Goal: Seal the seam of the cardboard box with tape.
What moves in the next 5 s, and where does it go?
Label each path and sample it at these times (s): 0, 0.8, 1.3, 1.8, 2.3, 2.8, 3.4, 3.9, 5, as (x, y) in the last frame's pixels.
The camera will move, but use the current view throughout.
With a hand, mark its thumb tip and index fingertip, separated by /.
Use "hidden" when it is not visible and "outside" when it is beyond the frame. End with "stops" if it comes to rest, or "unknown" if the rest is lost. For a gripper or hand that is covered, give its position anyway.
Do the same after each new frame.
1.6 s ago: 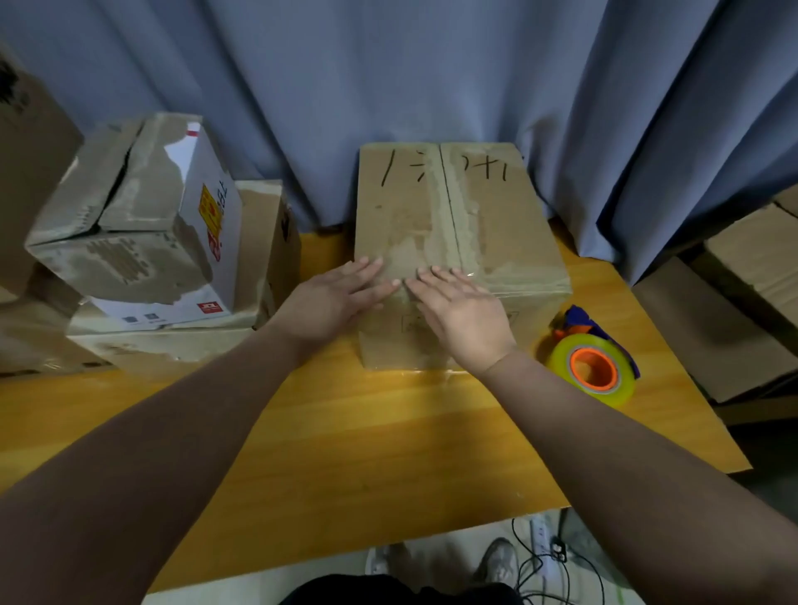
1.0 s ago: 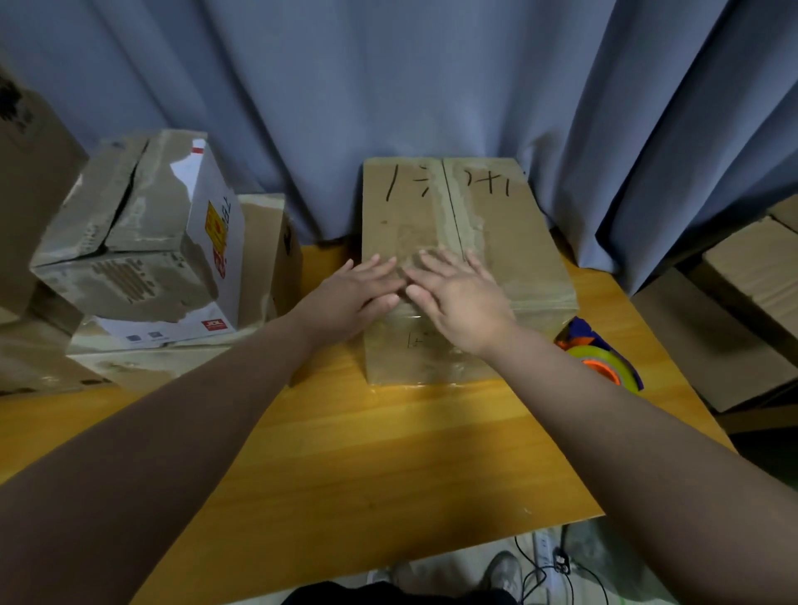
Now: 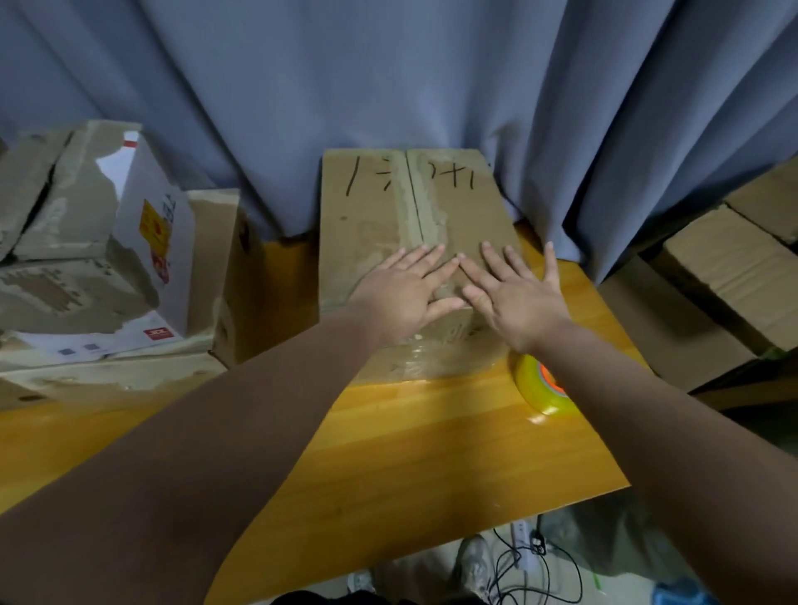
brown cardboard box with black handwriting: (418, 250) (418, 250) (418, 250) (425, 261) (413, 262) (379, 268) (400, 268) (390, 269) (500, 244)
blue and orange tape dispenser with yellowish roll: (546, 384) (546, 384) (546, 384) (546, 384) (546, 384) (546, 384) (546, 384) (546, 384) (573, 407)
left hand: (463, 299)/(460, 250) (521, 312)/(506, 241) (538, 299)/(535, 245) (399, 312)/(371, 281) (312, 315)/(367, 286) (439, 359)/(459, 308) (298, 291)/(288, 254) (382, 335)/(372, 276) (546, 279)/(550, 230)
right hand: (462, 284)/(460, 250) (507, 308)/(500, 262) (538, 267)/(522, 260) (536, 274)/(521, 276) (522, 268)/(556, 293) (471, 266)/(504, 275) (513, 239)/(516, 233) (537, 280)/(542, 265) (554, 452)/(542, 357)

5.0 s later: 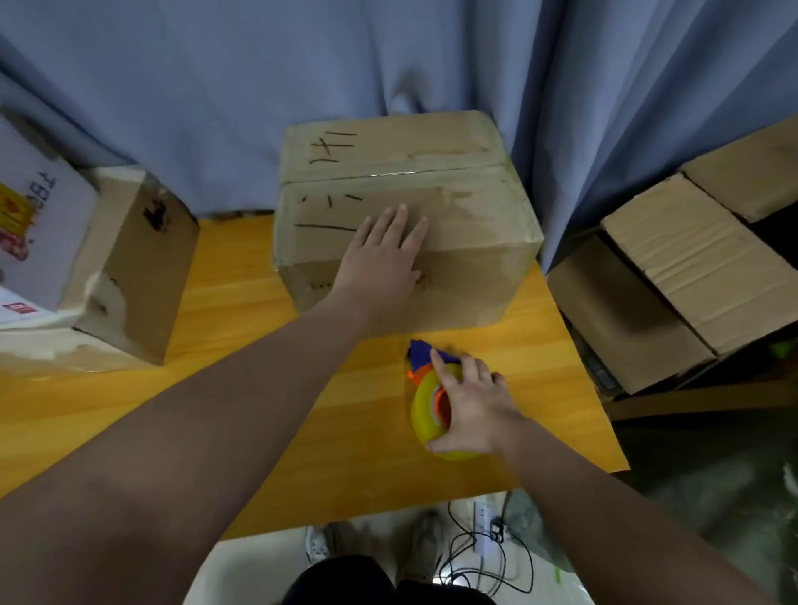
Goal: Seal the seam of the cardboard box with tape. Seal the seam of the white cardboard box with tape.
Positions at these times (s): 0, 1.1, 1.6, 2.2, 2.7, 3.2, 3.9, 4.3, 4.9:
brown cardboard box with black handwriting: (405, 222) (425, 227) stops
blue and orange tape dispenser with yellowish roll: (446, 402) (320, 411) (320, 411) (320, 411) (320, 411) (346, 408) (300, 425) (91, 465) (97, 445)
small white cardboard box with yellow sticker: (35, 225) (35, 225) (15, 227) (23, 176) (175, 371) (192, 398) (176, 425) (181, 430) (195, 446)
left hand: (418, 262)/(422, 207) outside outside outside (111, 420)/(135, 313) (212, 422)/(210, 325) (180, 409)/(207, 341) (127, 400)/(125, 350) (20, 326)/(81, 367)
right hand: (423, 447)/(433, 346) outside (4, 218)/(12, 207) (93, 161)/(122, 130) (175, 304)/(199, 273) (342, 373)/(344, 329) (334, 389)/(345, 346) (163, 378)/(136, 309) (168, 375)/(117, 305)

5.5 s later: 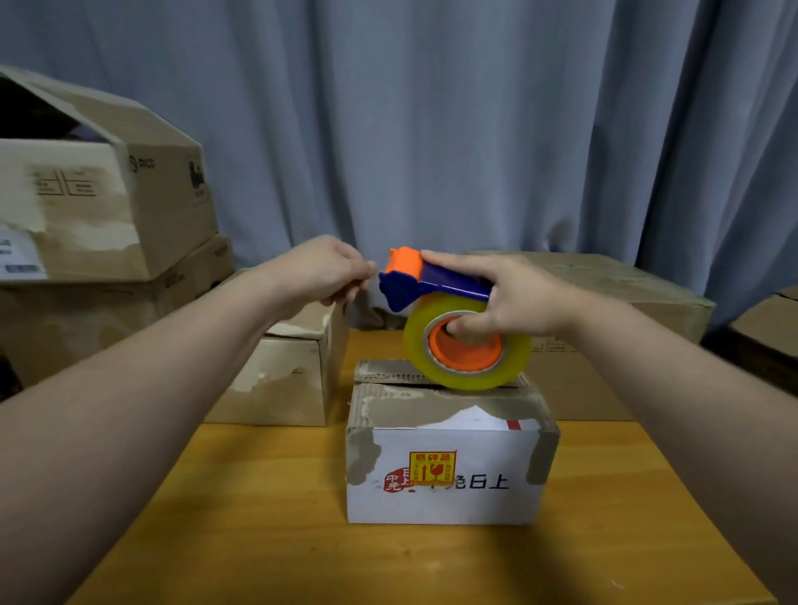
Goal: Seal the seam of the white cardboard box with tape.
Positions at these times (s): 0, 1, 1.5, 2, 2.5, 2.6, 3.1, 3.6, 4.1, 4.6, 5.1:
blue and orange tape dispenser with yellowish roll: (461, 331) (497, 366) (484, 369) (481, 377) (480, 380) (480, 381) (491, 370) (484, 357) (565, 378) (561, 376) (561, 369)
small white cardboard box with yellow sticker: (446, 447) (446, 447) (446, 447) (446, 447) (446, 447) (447, 449) (450, 446) (434, 447) (434, 450) (436, 449) (431, 453)
left hand: (375, 267)/(367, 291) (328, 362)/(291, 384) (328, 377)/(304, 406) (350, 397)/(338, 441) (318, 332)/(331, 343) (327, 347)/(367, 361) (412, 441)/(399, 352) (392, 443)/(398, 354) (414, 448)/(387, 355) (406, 455)/(382, 369) (453, 455)/(443, 364)
right hand: (440, 325)/(418, 243) (473, 361)/(415, 329) (454, 366)/(405, 340) (452, 373)/(403, 344) (452, 375)/(401, 348) (452, 375)/(402, 347) (462, 371)/(412, 334) (453, 364)/(413, 307) (514, 368)/(471, 327) (502, 367)/(464, 333) (505, 364)/(468, 328)

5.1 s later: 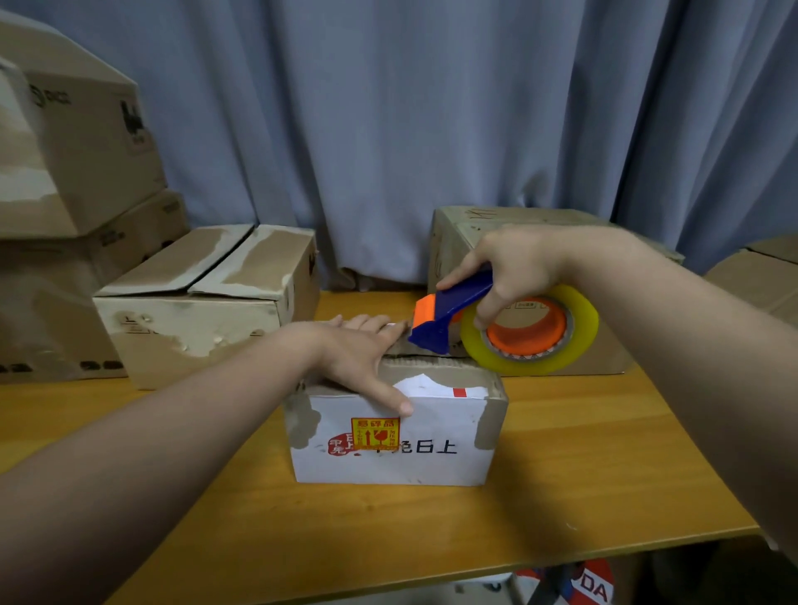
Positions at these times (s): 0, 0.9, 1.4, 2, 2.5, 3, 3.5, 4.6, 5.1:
blue and orange tape dispenser with yellowish roll: (517, 322) (531, 364) (524, 370) (496, 373) (583, 383) (566, 395) (521, 434) (490, 451) (472, 451)
small white cardboard box with yellow sticker: (393, 412) (351, 411) (352, 414) (322, 412) (323, 416) (323, 411) (258, 418) (267, 412) (263, 413)
left hand: (411, 413)/(408, 322) (367, 402)/(365, 322) (363, 416)/(339, 333) (411, 410)/(394, 327) (413, 410)/(401, 325) (469, 387)/(435, 330) (373, 380)/(379, 329) (375, 377)/(388, 330) (372, 377)/(388, 330)
right hand: (466, 319)/(429, 283) (493, 360)/(452, 308) (485, 358)/(451, 308) (462, 366)/(428, 305) (544, 377)/(504, 318) (529, 388)/(495, 329) (491, 413)/(464, 341) (435, 425)/(436, 393) (414, 421)/(438, 393)

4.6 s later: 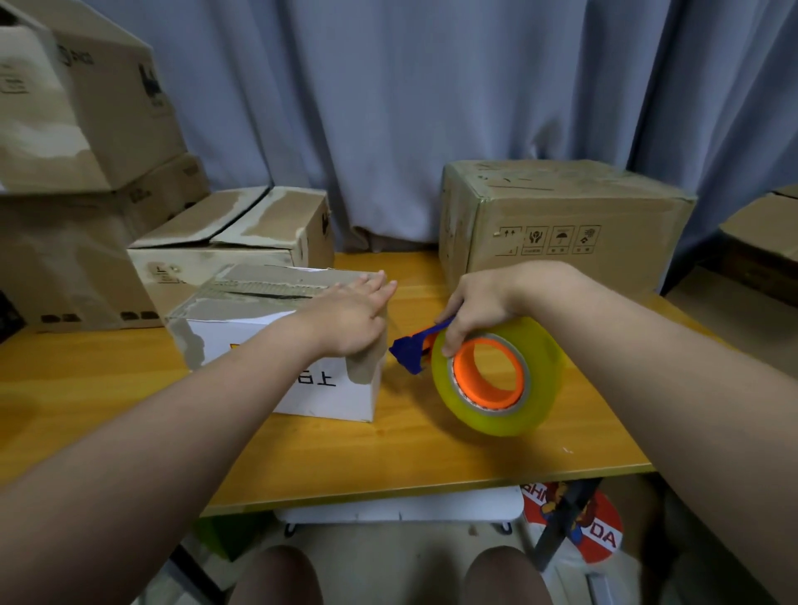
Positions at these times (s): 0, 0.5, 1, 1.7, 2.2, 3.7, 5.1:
blue and orange tape dispenser with yellowish roll: (486, 371) (469, 368) (493, 381) (492, 402) (483, 353) (477, 373) (477, 373)
small white cardboard box with yellow sticker: (284, 343) (281, 344) (281, 344) (277, 345) (278, 343) (279, 345) (339, 362)
left hand: (382, 313)/(395, 272) (380, 313)/(394, 271) (380, 313)/(393, 274) (381, 312)/(394, 277) (387, 309)/(396, 276) (380, 355)/(368, 273) (306, 312)/(290, 281)
right hand: (437, 352)/(440, 329) (417, 349)/(441, 325) (445, 355)/(446, 325) (446, 379)/(467, 362) (488, 324)/(491, 341) (383, 325)/(386, 350) (415, 301)/(438, 274)

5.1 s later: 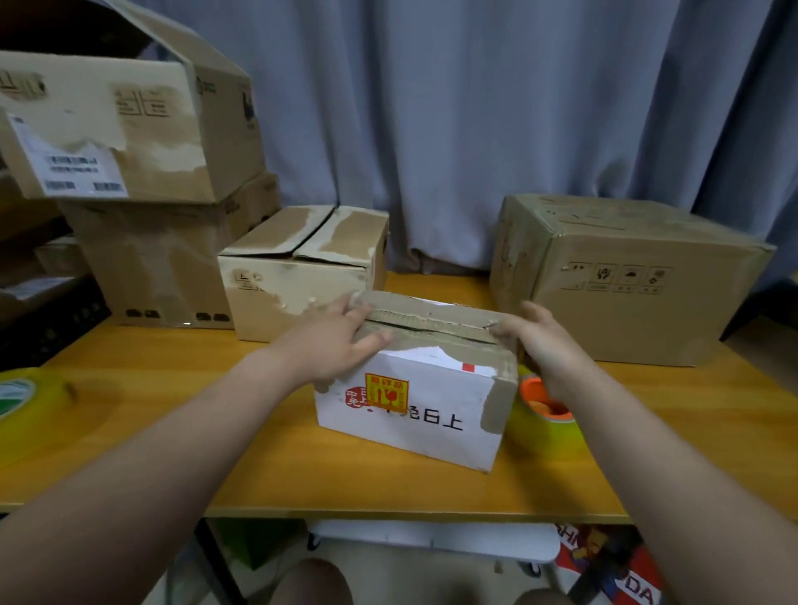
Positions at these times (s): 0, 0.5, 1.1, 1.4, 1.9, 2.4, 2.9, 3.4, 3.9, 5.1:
blue and orange tape dispenser with yellowish roll: (546, 409) (546, 409) (572, 421) (622, 360) (576, 297) (530, 327) (609, 345) (602, 316) (600, 321) (591, 336)
small white cardboard box with yellow sticker: (418, 380) (480, 371) (478, 337) (481, 335) (506, 349) stops
left hand: (390, 330)/(370, 298) (553, 403)/(544, 339) (462, 341)/(478, 308) (480, 335)/(480, 316) (574, 183)/(553, 259) (523, 225)/(519, 251) (420, 270)/(415, 286) (416, 304)/(401, 328) (412, 307)/(399, 331) (438, 339)/(438, 385)
right hand: (490, 328)/(508, 303) (554, 335)/(566, 353) (572, 415)/(600, 395) (622, 351)/(658, 301) (573, 302)/(599, 233) (538, 343)/(565, 278) (570, 335)/(548, 244) (565, 285)/(503, 262) (566, 288)/(517, 265) (566, 309)/(528, 275)

